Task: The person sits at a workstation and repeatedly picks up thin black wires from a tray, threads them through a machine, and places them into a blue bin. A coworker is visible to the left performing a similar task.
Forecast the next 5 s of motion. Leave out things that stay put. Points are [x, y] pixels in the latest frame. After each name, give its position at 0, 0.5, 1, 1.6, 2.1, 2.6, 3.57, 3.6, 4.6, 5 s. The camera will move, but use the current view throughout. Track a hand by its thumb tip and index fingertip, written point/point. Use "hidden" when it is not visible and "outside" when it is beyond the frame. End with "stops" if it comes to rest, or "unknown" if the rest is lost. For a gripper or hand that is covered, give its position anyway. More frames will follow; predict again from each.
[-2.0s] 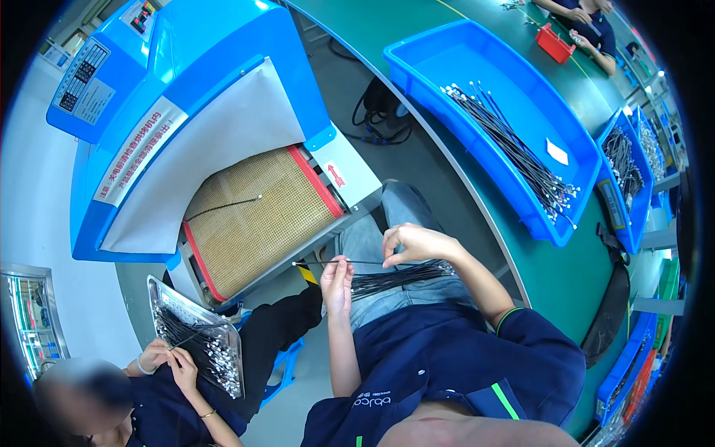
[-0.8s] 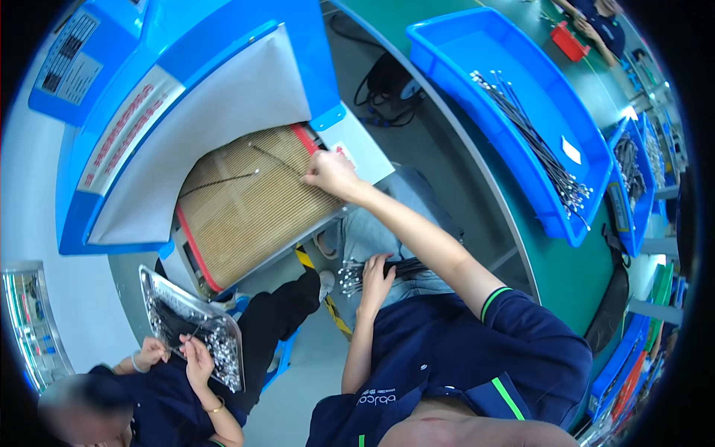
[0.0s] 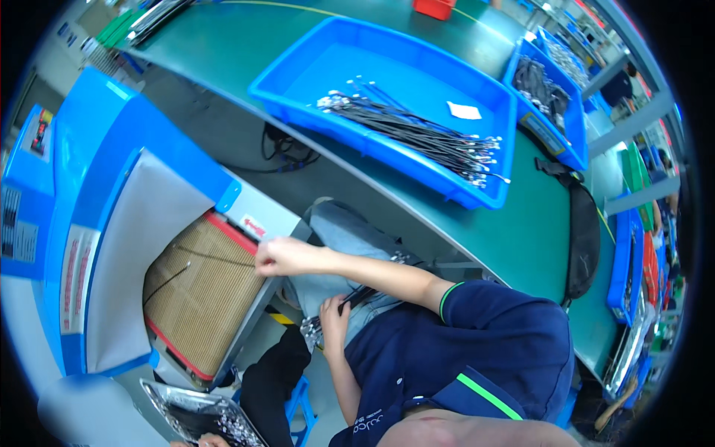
thin black wire with metal ends: hidden hidden [352, 284] [345, 284] [344, 281] [343, 282] [342, 280] [342, 278] [343, 275] [336, 278]
left hand: [348, 303]/[345, 297] [341, 302]/[338, 299] [332, 311]/[329, 304] [327, 309]/[322, 306] [327, 305]/[322, 304] [324, 309]/[320, 307] [317, 310]/[314, 307] [316, 310]/[313, 308] [331, 291]/[324, 281] [315, 296]/[313, 289]
right hand: [263, 273]/[266, 270] [356, 300]/[351, 295] [353, 289]/[345, 287] [343, 292]/[339, 287] [345, 286]/[341, 282] [346, 287]/[343, 283] [350, 281]/[340, 279] [351, 279]/[341, 277] [342, 283]/[340, 275] [342, 280]/[341, 273]

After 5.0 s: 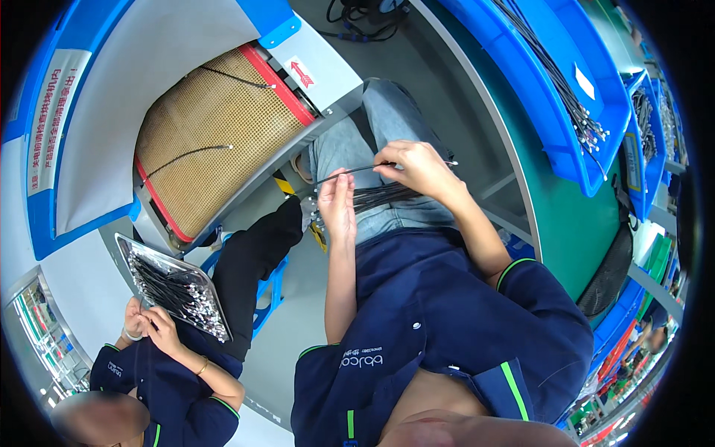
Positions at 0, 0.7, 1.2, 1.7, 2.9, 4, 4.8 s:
thin black wire with metal ends: [372, 167] [345, 165] [348, 167] [350, 168] [347, 175] [245, 114] [222, 96]
left hand: [339, 177]/[339, 169] [302, 186]/[301, 178] [298, 187]/[298, 178] [299, 187]/[299, 180] [313, 179]/[313, 172] [354, 190]/[354, 182] [355, 191]/[356, 184]
right hand: [380, 171]/[383, 163] [401, 156]/[401, 150] [404, 158]/[405, 152] [407, 164]/[408, 158] [379, 171]/[384, 164] [288, 115]/[293, 109] [259, 100]/[265, 96]

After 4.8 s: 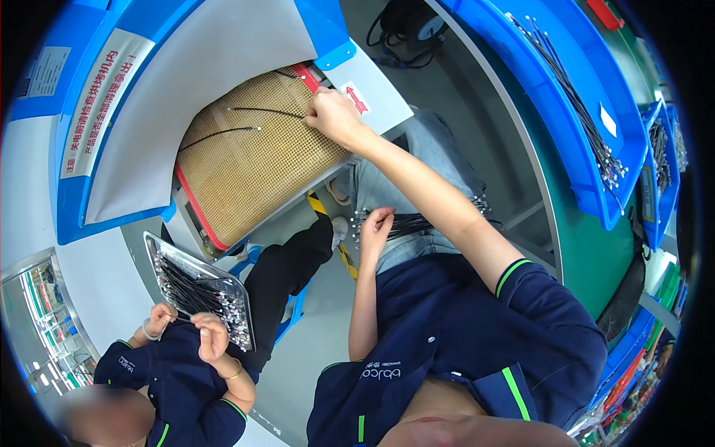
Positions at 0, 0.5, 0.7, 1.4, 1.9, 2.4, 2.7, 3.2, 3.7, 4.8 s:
thin black wire with metal ends: [285, 113] [310, 109] stops
thin black wire with metal ends: hidden hidden hidden [416, 209] [414, 199] [412, 195] [430, 207] [456, 186] [443, 180] [433, 189]
left hand: [391, 215]/[393, 209] [389, 213]/[390, 207] [382, 212]/[385, 206] [362, 220]/[361, 207] [363, 222]/[362, 208] [363, 215]/[363, 204] [390, 223]/[392, 209] [408, 211]/[399, 192] [385, 203]/[379, 194] [387, 210]/[385, 205]
right hand: [309, 119]/[314, 115] [403, 147]/[405, 143] [429, 206]/[426, 198] [435, 207]/[435, 205] [437, 201]/[432, 195] [438, 198]/[434, 192] [418, 216]/[411, 204] [424, 192]/[419, 184] [411, 196]/[405, 188] [417, 200]/[417, 192]

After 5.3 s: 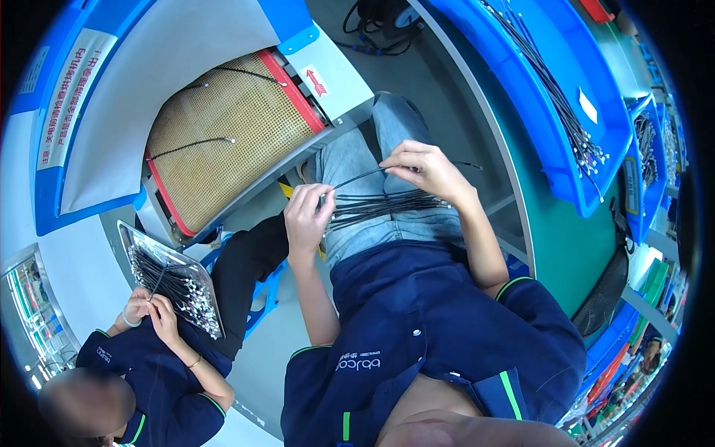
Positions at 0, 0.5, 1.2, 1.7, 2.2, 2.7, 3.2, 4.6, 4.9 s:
thin black wire with metal ends: [385, 169] [383, 172] [349, 166] [348, 169] [348, 171] [346, 176] [345, 177] [295, 154] [254, 117]
left hand: [331, 193]/[329, 188] [355, 181]/[350, 166] [297, 190]/[298, 179] [297, 191]/[298, 181] [298, 191]/[299, 181] [302, 189]/[304, 180] [309, 187]/[311, 178] [254, 340]/[297, 348] outside
right hand: [391, 175]/[385, 165] [374, 176]/[371, 168] [408, 158]/[408, 151] [407, 163]/[408, 158] [406, 164]/[408, 160] [413, 170]/[414, 163] [428, 164]/[425, 154] [346, 159]/[353, 151] [296, 126]/[306, 123]

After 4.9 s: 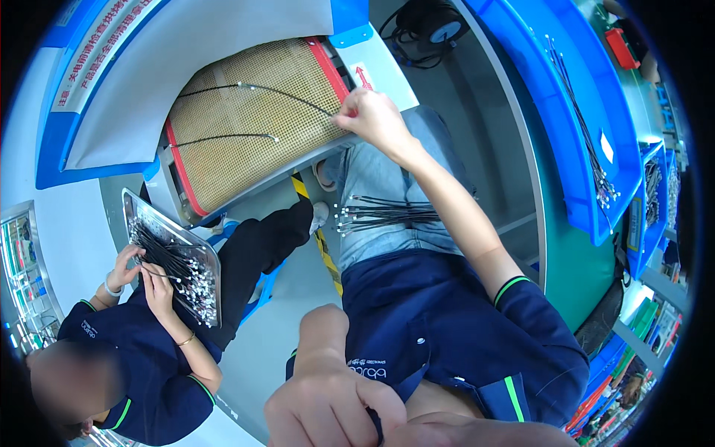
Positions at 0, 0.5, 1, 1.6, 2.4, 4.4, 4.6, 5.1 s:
thin black wire with metal ends: [302, 101] [299, 83] [305, 90] [298, 59] stops
thin black wire with metal ends: hidden hidden hidden hidden [421, 186] [420, 194] [405, 180] [401, 176]
left hand: outside outside/[289, 442] outside/[298, 437] [363, 382]/[371, 372] [370, 200]/[370, 199] [372, 201]/[373, 196] [350, 192]/[347, 187] [379, 188]/[374, 172]
right hand: [338, 120]/[347, 118] [317, 100]/[327, 98] [328, 103]/[337, 99] [426, 206]/[425, 198] [428, 195]/[423, 183] [415, 201]/[416, 194] [448, 186]/[448, 178] [437, 187]/[439, 182]

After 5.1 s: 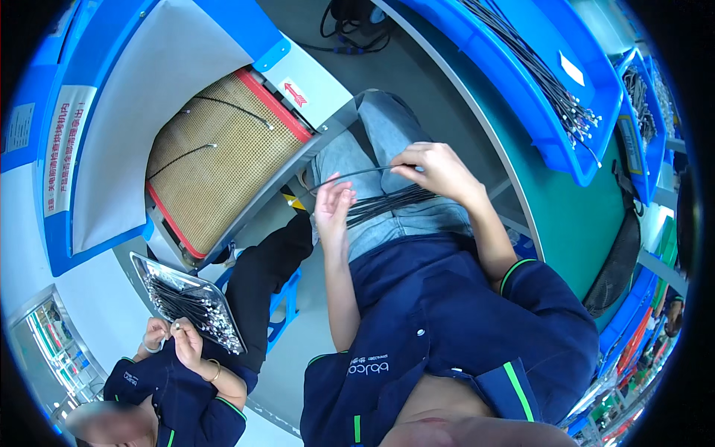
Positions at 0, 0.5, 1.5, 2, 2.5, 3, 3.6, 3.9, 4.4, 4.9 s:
thin black wire with metal ends: [360, 172] [353, 174] [349, 177] [348, 181] [349, 180] [348, 184] [344, 188] stops
left hand: [344, 189]/[336, 176] [314, 193]/[314, 184] [305, 197]/[306, 188] [310, 195]/[310, 187] [316, 193]/[315, 184] [327, 192]/[327, 184] [334, 191]/[335, 182] stops
right hand: [396, 172]/[398, 165] [410, 165]/[410, 156] [410, 165]/[411, 158] [414, 165]/[419, 160] [423, 163]/[420, 153] [407, 165]/[411, 158] [399, 180]/[402, 173] stops

